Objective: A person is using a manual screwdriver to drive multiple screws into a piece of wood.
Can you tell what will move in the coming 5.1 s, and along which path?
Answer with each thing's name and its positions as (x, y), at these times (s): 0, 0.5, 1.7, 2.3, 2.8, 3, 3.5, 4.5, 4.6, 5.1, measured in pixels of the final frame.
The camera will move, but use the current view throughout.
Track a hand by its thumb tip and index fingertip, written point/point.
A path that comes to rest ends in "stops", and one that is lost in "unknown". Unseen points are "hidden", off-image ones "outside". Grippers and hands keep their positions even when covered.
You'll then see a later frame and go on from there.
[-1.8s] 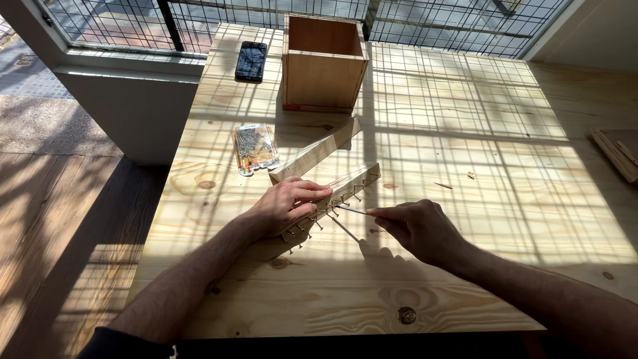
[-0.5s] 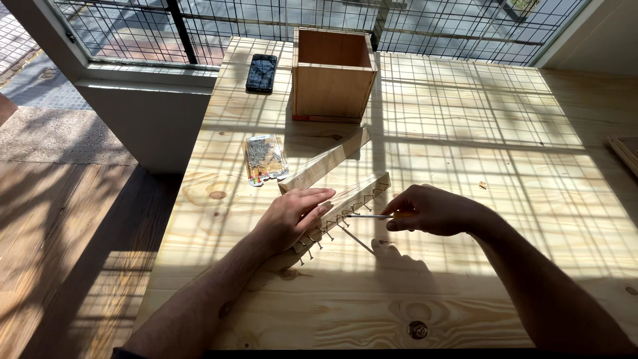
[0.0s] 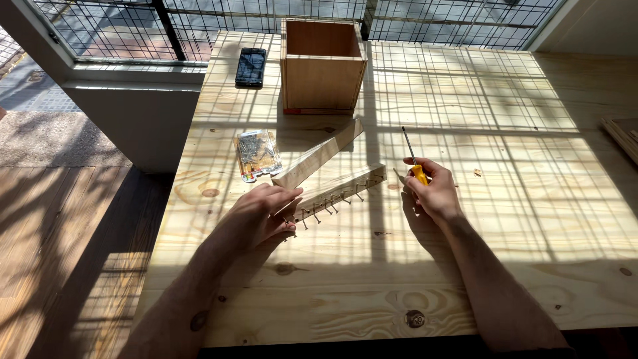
yellow-handled screwdriver: (416, 167) (399, 176) (392, 177) (375, 249) (375, 249) (372, 241) (362, 226) (366, 238) (365, 238) (366, 230)
wood block with a row of screws: (331, 195) (337, 209) (321, 202) (335, 196) (335, 197) (336, 195) (335, 185) stops
left hand: (292, 232)/(299, 197) (284, 216)/(288, 197) (281, 247)/(299, 201) (319, 242)/(319, 207) (318, 240)/(317, 205) (320, 238)/(318, 201) (323, 228)/(322, 197) stops
right hand: (406, 181)/(406, 164) (394, 187)/(392, 172) (392, 187)/(389, 164) (380, 256)/(363, 240) (378, 258)/(361, 241) (384, 253)/(364, 233) (374, 239)/(361, 227) (381, 252)/(367, 235) (377, 252)/(364, 236) (385, 233)/(366, 231)

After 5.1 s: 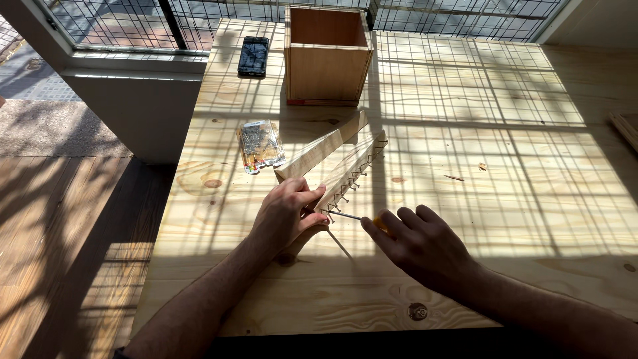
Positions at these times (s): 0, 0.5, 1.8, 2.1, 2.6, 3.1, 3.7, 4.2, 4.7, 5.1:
yellow-handled screwdriver: (373, 222) (373, 230) (380, 197) (399, 185) (337, 188) (293, 175) (289, 184) (291, 193) stops
wood block with a row of screws: (344, 177) (350, 179) (358, 205) (362, 195) (358, 195) (337, 208) (344, 218) stops
left hand: (326, 221)/(324, 190) (328, 221)/(328, 194) (338, 213)/(341, 184) (346, 186)/(348, 163) (332, 205)/(333, 190) (285, 182)/(286, 171) (283, 189)/(289, 176) (283, 200)/(292, 187) stops
right hand: (391, 226)/(372, 223) (381, 243)/(361, 226) (376, 204)/(374, 200) (391, 182)/(389, 183) (378, 199)/(371, 187) (357, 216)/(348, 198) (338, 224)/(334, 171) (342, 229)/(342, 166) stops

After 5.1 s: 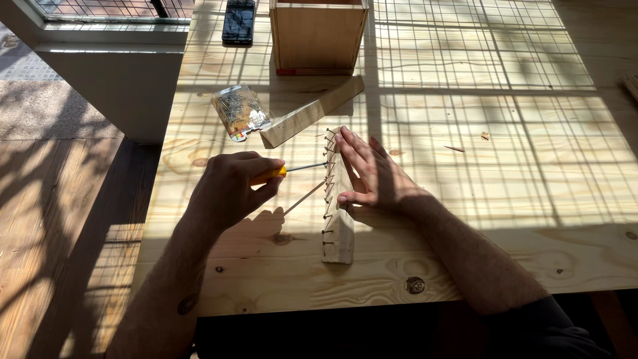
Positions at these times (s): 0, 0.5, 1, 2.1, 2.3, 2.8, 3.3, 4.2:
yellow-handled screwdriver: (282, 171) (281, 170) (285, 169) (279, 150) (279, 153) (284, 144) (289, 146) (280, 131)
left hand: (276, 179)/(281, 169) (283, 174)/(284, 169) (288, 178)/(285, 176) (281, 152)/(283, 148) (283, 154)/(286, 151) (286, 150)/(289, 146) (281, 152)/(277, 146) (279, 136)/(285, 129)

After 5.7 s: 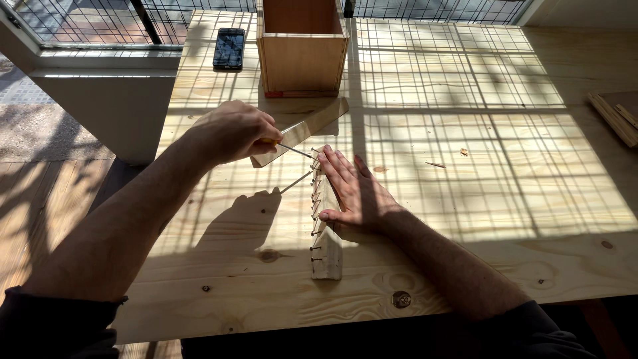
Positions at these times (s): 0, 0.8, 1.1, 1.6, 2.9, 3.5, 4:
yellow-handled screwdriver: (273, 142) (269, 138) (270, 142) (270, 143) (267, 246) (275, 253) (276, 257)
left hand: (271, 148)/(272, 146) (271, 142)/(270, 142) (269, 146)/(270, 146) (273, 141)/(267, 149) (266, 250)/(273, 242) (266, 257)/(285, 245) (268, 260)/(287, 247)

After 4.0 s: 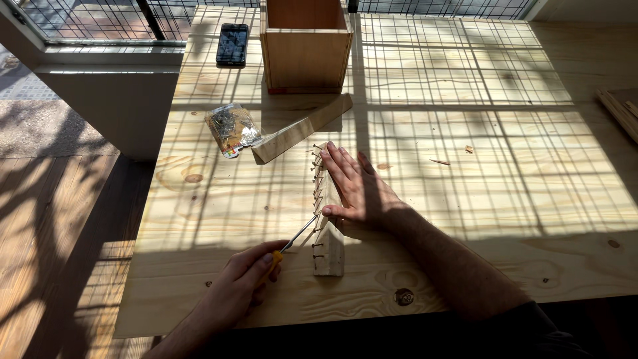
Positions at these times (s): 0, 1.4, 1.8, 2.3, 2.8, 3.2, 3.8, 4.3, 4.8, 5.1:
yellow-handled screwdriver: (279, 253) (278, 253) (274, 267) (277, 272) (273, 270) (272, 271) (259, 270) (282, 263) (279, 277) (281, 278)
left hand: (272, 257)/(291, 243) (264, 272)/(280, 245) (261, 283)/(280, 262) (266, 284)/(284, 268) (264, 283)/(281, 265) (262, 283)/(281, 266) (252, 265)/(277, 263) (260, 286)/(285, 260) (266, 300)/(286, 276) (268, 298)/(288, 275)

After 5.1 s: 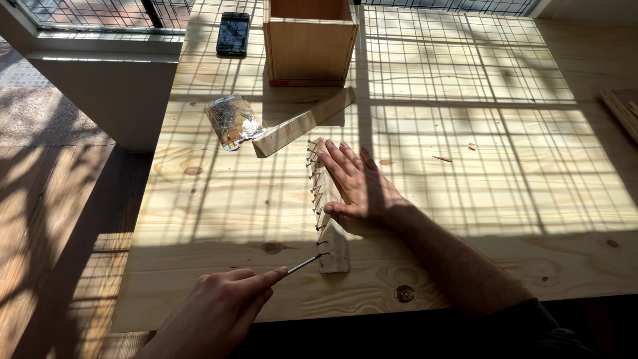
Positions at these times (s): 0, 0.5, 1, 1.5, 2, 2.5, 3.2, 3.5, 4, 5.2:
yellow-handled screwdriver: (282, 274) (270, 277) (278, 272) (264, 206) (403, 154) (410, 153) (398, 143) (391, 139) (397, 134) (394, 155)
wood block with a row of screws: (330, 202) (329, 203) (329, 203) (332, 206) (332, 206) (328, 205) (312, 187) (313, 174) stops
left hand: (269, 295)/(290, 271) (269, 280)/(289, 272) (253, 295)/(289, 264) (250, 229)/(280, 200) (307, 183)/(326, 156) (324, 217)/(300, 184) (307, 201)/(294, 175) (306, 200)/(294, 175) (309, 202)/(318, 176) (295, 199)/(306, 174)
right hand: (322, 208)/(320, 154) (322, 209)/(319, 153) (322, 208)/(319, 154) (333, 209)/(323, 144) (408, 137)/(367, 145) (403, 142)/(408, 132) (397, 156)/(400, 127) (399, 143)/(399, 128) (399, 145)/(407, 130) (406, 144)/(404, 148)

